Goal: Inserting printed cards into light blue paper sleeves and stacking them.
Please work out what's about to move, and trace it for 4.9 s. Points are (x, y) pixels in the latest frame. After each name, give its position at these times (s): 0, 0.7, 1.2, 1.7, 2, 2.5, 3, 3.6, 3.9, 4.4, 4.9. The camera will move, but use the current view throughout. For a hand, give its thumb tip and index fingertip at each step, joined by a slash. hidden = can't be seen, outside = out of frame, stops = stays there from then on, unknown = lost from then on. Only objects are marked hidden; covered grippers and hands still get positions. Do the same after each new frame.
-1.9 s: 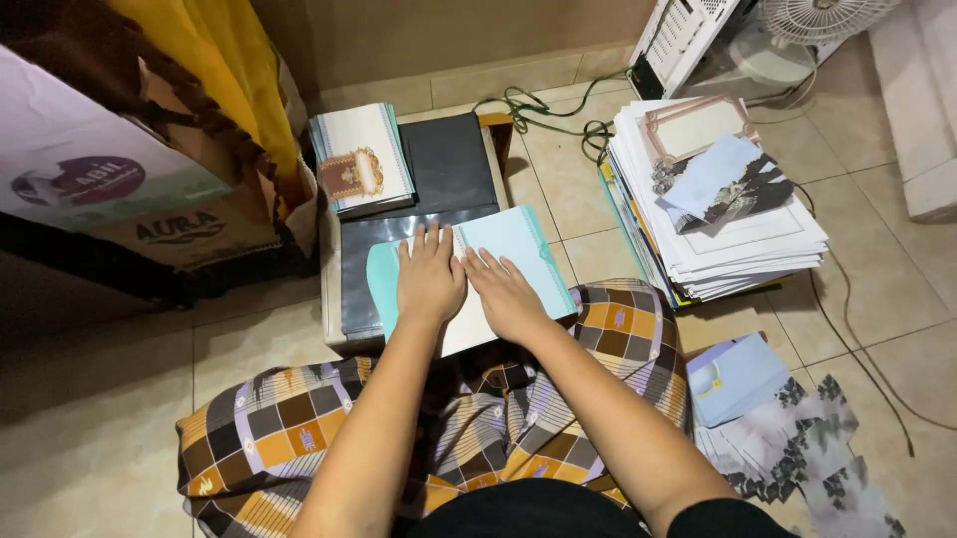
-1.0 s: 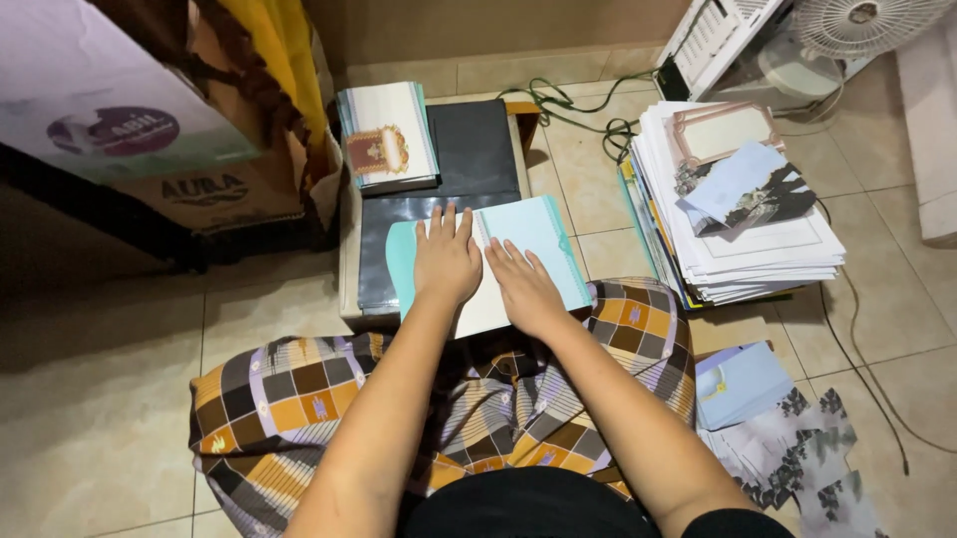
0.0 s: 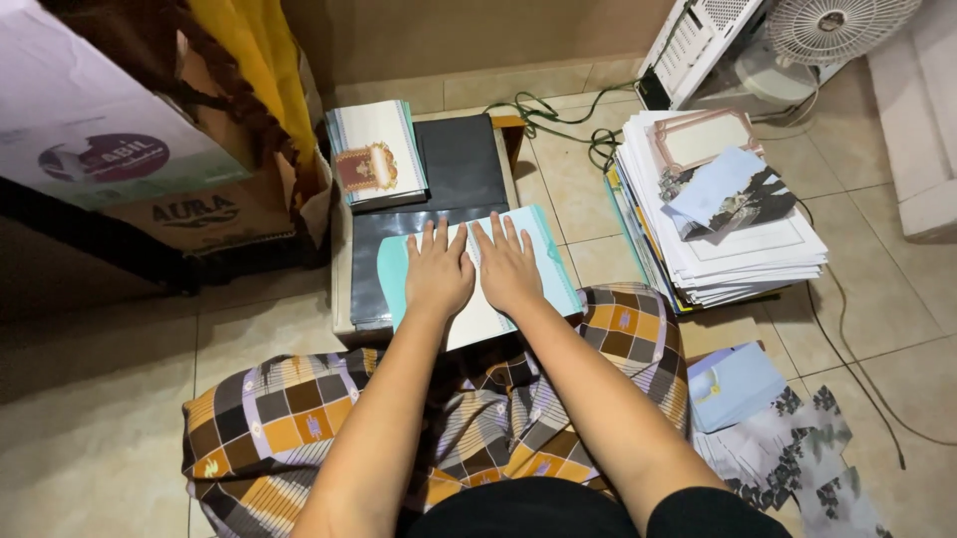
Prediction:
right hand: (487, 253)/(476, 225) (496, 273)/(473, 245) (494, 270)/(475, 243) (484, 246)/(473, 220) (489, 263)/(481, 237) (484, 255)/(476, 228) (490, 267)/(482, 241) (501, 286)/(474, 258) (491, 264)/(464, 235) (494, 274)/(472, 245) (490, 270)/(482, 243)

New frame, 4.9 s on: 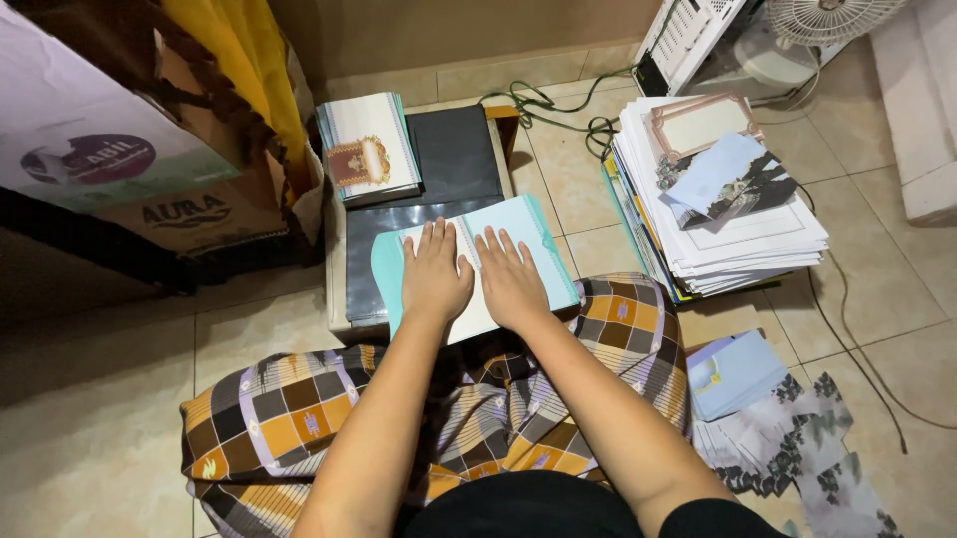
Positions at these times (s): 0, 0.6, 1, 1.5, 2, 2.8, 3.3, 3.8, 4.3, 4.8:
left hand: (461, 260)/(449, 229) (459, 258)/(447, 227) (467, 261)/(456, 229) (470, 257)/(468, 226) (475, 265)/(472, 232) (475, 259)/(470, 227) (474, 257)/(468, 228) (471, 248)/(466, 220) (472, 257)/(466, 226) (480, 278)/(474, 244)
right hand: (486, 267)/(478, 239) (479, 244)/(467, 217) (493, 270)/(480, 244) (493, 269)/(480, 245) (490, 254)/(478, 227) (485, 257)/(476, 229) (490, 269)/(478, 241) (498, 290)/(486, 261) (486, 267)/(477, 239) (486, 259)/(480, 229)

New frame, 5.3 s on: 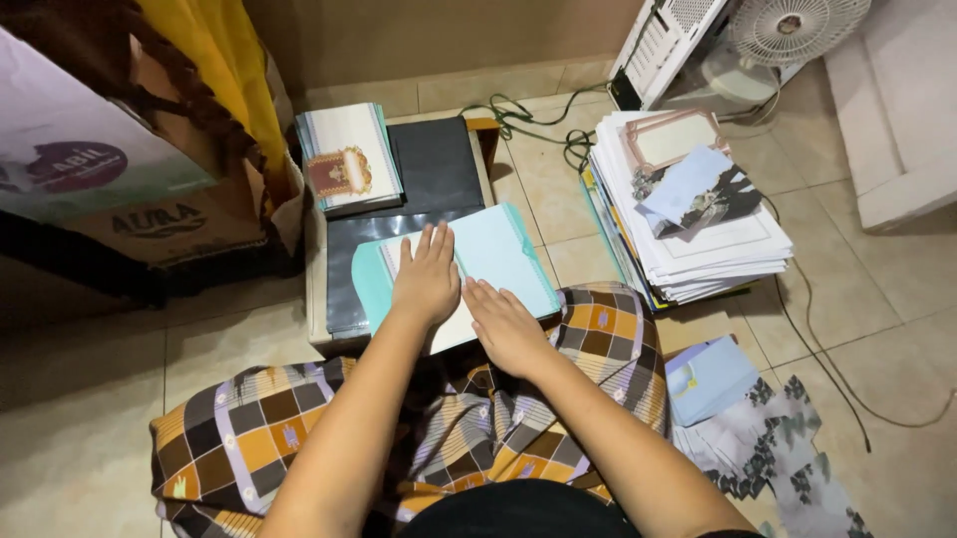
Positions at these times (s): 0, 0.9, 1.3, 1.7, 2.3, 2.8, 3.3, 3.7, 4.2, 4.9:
folded cream and teal printed cards: (423, 293) (424, 286) (427, 284) (432, 259) (423, 292) (418, 293) (416, 294) (416, 296) (415, 296) (422, 306)
left hand: (450, 264)/(449, 234) (448, 289)/(447, 259) (443, 289)/(444, 252) (415, 302)/(420, 282) (444, 283)/(435, 249) (434, 288)/(442, 252) (437, 279)/(436, 255) (435, 280)/(431, 250) (434, 278)/(429, 247) (444, 277)/(442, 247)
right hand: (476, 319)/(463, 288) (473, 330)/(476, 303) (472, 322)/(472, 306) (495, 271)/(516, 229) (465, 295)/(477, 252) (464, 314)/(441, 297) (467, 292)/(441, 263) (464, 294)/(442, 264) (464, 309)/(455, 277) (465, 314)/(458, 284)

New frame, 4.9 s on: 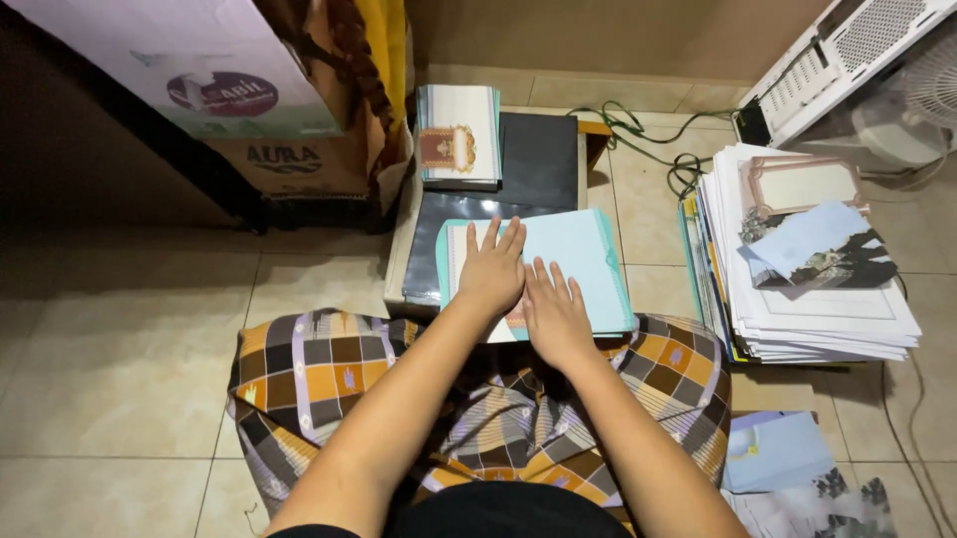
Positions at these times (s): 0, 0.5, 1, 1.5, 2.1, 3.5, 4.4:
left hand: (517, 259)/(523, 229) (511, 258)/(518, 226) (508, 274)/(513, 240) (499, 269)/(505, 236) (506, 263)/(510, 228) (512, 274)/(517, 242) (489, 277)/(499, 265)
right hand: (528, 301)/(529, 270) (522, 306)/(523, 273) (524, 301)/(514, 268) (524, 256)/(510, 223) (529, 249)/(520, 216) (526, 275)/(522, 244) (522, 281)/(525, 255)

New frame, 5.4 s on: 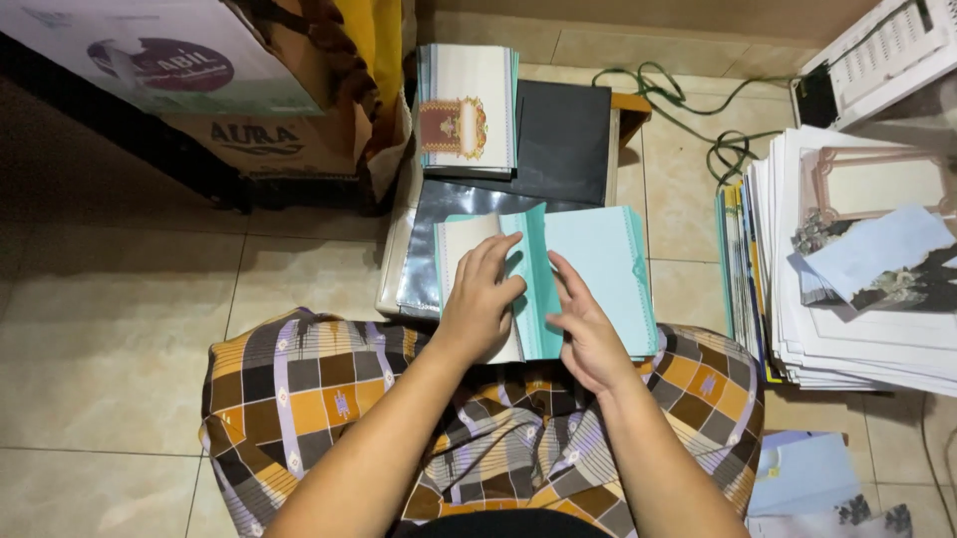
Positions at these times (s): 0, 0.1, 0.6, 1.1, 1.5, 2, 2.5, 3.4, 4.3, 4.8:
folded cream and teal printed cards: (496, 287) (500, 287) (476, 289) (478, 292) (484, 286) stops
left hand: (512, 280)/(514, 295) (509, 282)/(509, 299) (497, 269)/(511, 244) (498, 274)/(500, 241) (501, 275)/(499, 238) (503, 272)/(491, 233) (504, 275)/(492, 235) (509, 281)/(501, 242) stops
right hand: (545, 320)/(550, 251) (556, 299)/(534, 268) (509, 330)/(518, 272) (526, 315)/(516, 272) (520, 279)/(515, 236) (524, 297)/(516, 255) (532, 323)/(521, 280) (521, 289)/(517, 248) (516, 258)/(511, 220) (524, 291)/(516, 249)

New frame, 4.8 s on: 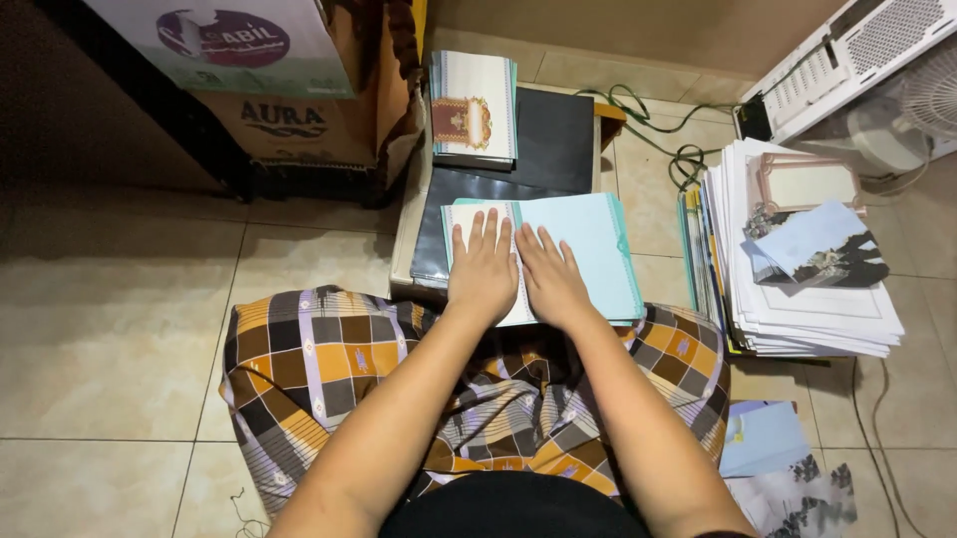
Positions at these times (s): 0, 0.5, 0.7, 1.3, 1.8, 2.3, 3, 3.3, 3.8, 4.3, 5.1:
folded cream and teal printed cards: (484, 265) (484, 267) (483, 262) (474, 219) (469, 99) (466, 106) stops
stack of light blue sheets with teal edges: (565, 259) (565, 259) (565, 259) (565, 259) (565, 259) (565, 259) (563, 255) (548, 246) (567, 254) (554, 260) (547, 262)
left hand: (512, 255)/(506, 222) (511, 255)/(507, 223) (535, 282)/(533, 254) (497, 292)/(523, 230) (470, 140)/(464, 107) (540, 228)/(528, 203) (548, 278)/(553, 267) (521, 250)/(540, 251) (520, 256)/(526, 251) (534, 270)/(526, 272) (542, 259)/(539, 229)
right hand: (526, 268)/(517, 232) (534, 283)/(531, 248) (557, 277)/(550, 245) (561, 278)/(560, 251) (549, 282)/(554, 249) (591, 270)/(596, 248) (618, 287)/(633, 258) (565, 300)/(561, 254) (652, 263)/(649, 233) (671, 256)/(669, 234) (568, 303)/(548, 259)

